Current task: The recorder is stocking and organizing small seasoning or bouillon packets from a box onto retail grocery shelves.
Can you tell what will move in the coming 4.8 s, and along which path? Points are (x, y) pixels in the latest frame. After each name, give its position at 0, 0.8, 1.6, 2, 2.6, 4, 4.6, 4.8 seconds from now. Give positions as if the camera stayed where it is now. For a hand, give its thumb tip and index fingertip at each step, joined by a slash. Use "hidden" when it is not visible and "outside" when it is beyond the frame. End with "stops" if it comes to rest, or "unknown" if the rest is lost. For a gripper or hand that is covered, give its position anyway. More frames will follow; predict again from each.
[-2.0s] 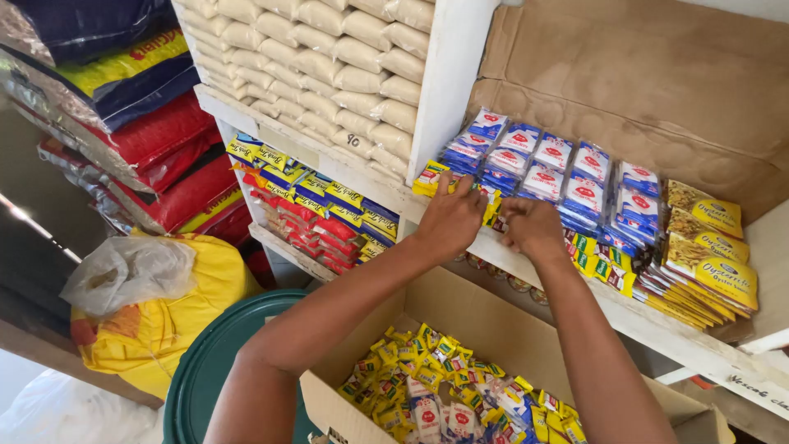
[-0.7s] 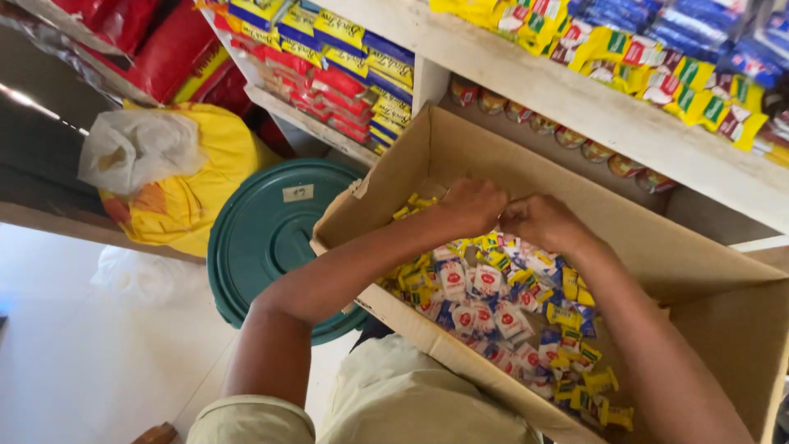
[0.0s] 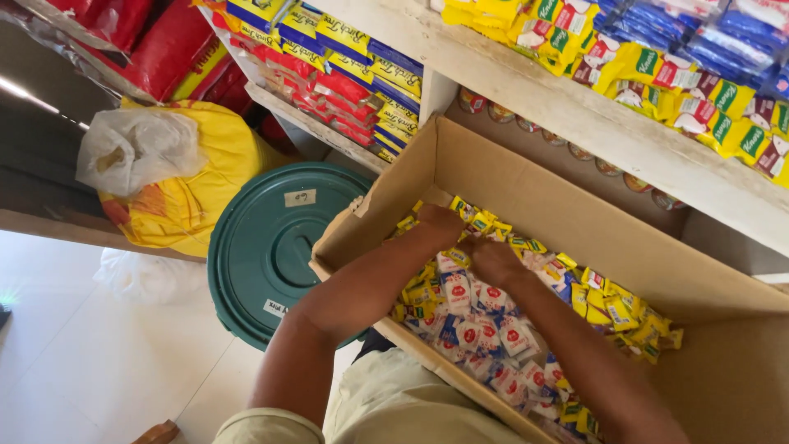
yellow Knorr bouillon packet: hidden (473, 232) (481, 214) (571, 94) outside (636, 57) stops
left hand: (449, 236)/(450, 230) (467, 231)/(463, 225) (469, 196)/(456, 196) (522, 74)/(497, 91) outside (487, 228)/(484, 220) (448, 239)/(451, 234) (447, 235)/(450, 230)
right hand: (474, 261)/(458, 245) (490, 224)/(487, 222) (496, 211)/(492, 217) (579, 104)/(569, 127) outside/(629, 17) (503, 234)/(506, 225) (430, 309)/(412, 283) (426, 309)/(411, 288)

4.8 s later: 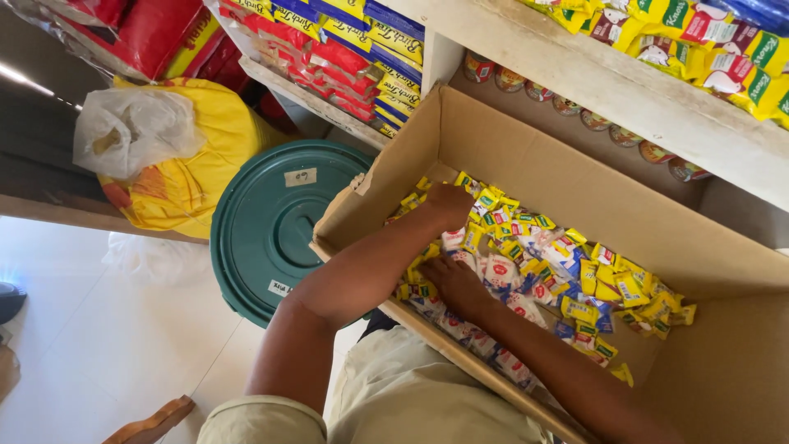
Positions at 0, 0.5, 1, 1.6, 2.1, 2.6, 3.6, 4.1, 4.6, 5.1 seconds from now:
yellow Knorr bouillon packet: hidden (472, 236) (490, 208) (498, 171) outside outside outside outside outside outside
left hand: (459, 214)/(461, 209) (472, 223)/(458, 215) (481, 206)/(476, 202) (475, 156)/(470, 160) outside outside outside outside (610, 68)/(642, 51) (511, 253)/(512, 246)
right hand: (437, 288)/(422, 267) (466, 247)/(468, 248) (494, 221)/(489, 223) (513, 176)/(508, 187) outside/(668, 13) outside/(647, 19) outside outside (677, 61)/(656, 44) (513, 256)/(516, 253)

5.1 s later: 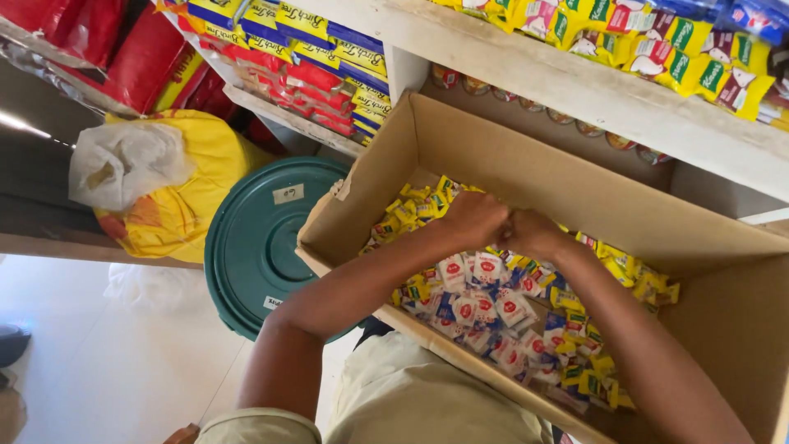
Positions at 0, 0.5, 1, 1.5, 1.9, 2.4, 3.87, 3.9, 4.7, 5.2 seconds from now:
yellow Knorr bouillon packet: hidden hidden (491, 225) (479, 185) (484, 166) (501, 98) outside outside (551, 0) (551, 0)
left hand: (496, 239)/(497, 232) (448, 231)/(452, 227) (483, 224)/(464, 223) (481, 193)/(483, 187) (475, 170)/(473, 158) (470, 96)/(468, 94) outside outside outside (480, 207)/(477, 201)
right hand: (500, 243)/(503, 240) (502, 259)/(504, 240) (495, 240)/(499, 218) (481, 196)/(490, 183) (491, 181)/(494, 188) (531, 112)/(526, 133) (619, 3)/(639, 3) (619, 3)/(640, 3) outside (502, 228)/(501, 224)

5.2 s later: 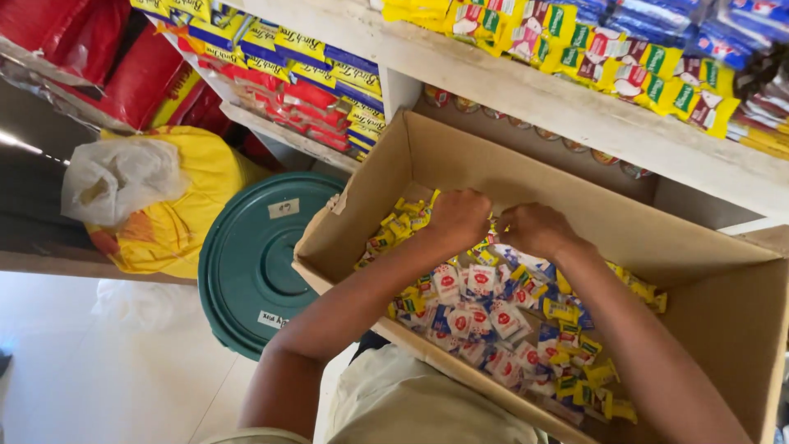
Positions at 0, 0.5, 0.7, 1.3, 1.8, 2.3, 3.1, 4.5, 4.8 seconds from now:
yellow Knorr bouillon packet: hidden hidden hidden (472, 235) (474, 212) (476, 191) outside (627, 5) (600, 27)
left hand: (479, 221)/(476, 214) (451, 234)/(452, 225) (450, 239)/(451, 228) (449, 231)/(448, 225) (464, 213)/(453, 212) (460, 188)/(457, 186) outside outside (509, 192)/(496, 179)
right hand: (501, 240)/(500, 237) (472, 270)/(469, 244) (464, 273)/(451, 243) (478, 245)/(477, 234) (487, 217)/(482, 212) (494, 199)/(494, 202) outside/(614, 38) (680, 17)/(697, 37) (510, 212)/(519, 205)

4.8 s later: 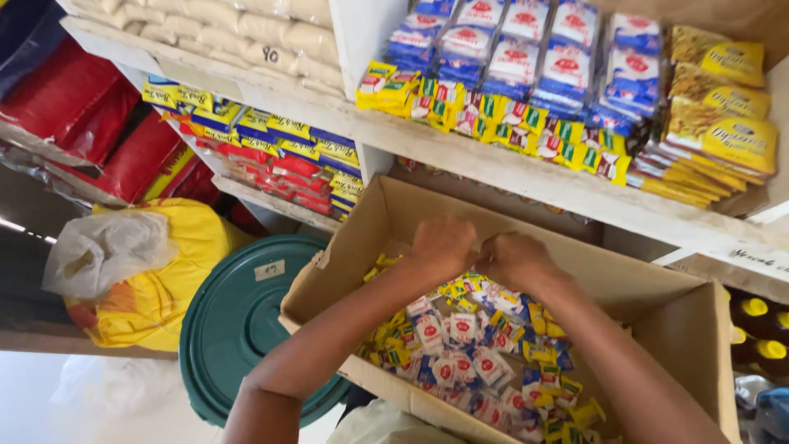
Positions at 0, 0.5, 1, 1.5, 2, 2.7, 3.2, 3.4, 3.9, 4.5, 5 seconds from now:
yellow Knorr bouillon packet: hidden hidden hidden hidden hidden hidden (451, 270) (455, 242) (559, 126) (585, 123) (582, 124)
left hand: (473, 252)/(462, 243) (439, 302)/(438, 297) (423, 316)/(425, 310) (423, 319)/(425, 313) (422, 322)/(423, 313) (421, 322)/(419, 314) (439, 278)/(431, 273) (445, 242)/(442, 237) (543, 120)/(533, 113) (567, 93)/(569, 100) (561, 96)/(562, 99)
right hand: (477, 271)/(485, 265) (465, 333)/(452, 318) (503, 308)/(508, 310) (502, 317)/(498, 287) (475, 324)/(467, 303) (463, 335)/(463, 317) (451, 277)/(449, 269) (467, 248)/(459, 236) (588, 124)/(588, 141) (600, 118)/(612, 124) (598, 117)/(617, 121)

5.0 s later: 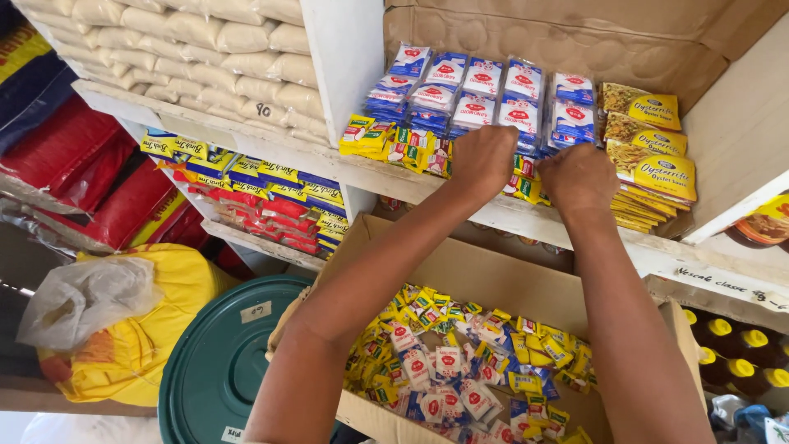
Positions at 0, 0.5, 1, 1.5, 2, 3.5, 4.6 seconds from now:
yellow Knorr bouillon packet: hidden hidden hidden hidden hidden (472, 255) (552, 172)
left hand: (505, 148)/(506, 150) (476, 223)/(472, 219) (425, 333)/(425, 323) (417, 355)/(421, 345) (407, 354)/(410, 343) (447, 255)/(447, 248) (534, 166)/(539, 168)
right hand: (540, 164)/(557, 167) (508, 235)/(516, 236) (448, 373)/(451, 368) (402, 400)/(384, 391) (405, 396)/(393, 378) (486, 268)/(486, 273) (580, 178)/(578, 183)

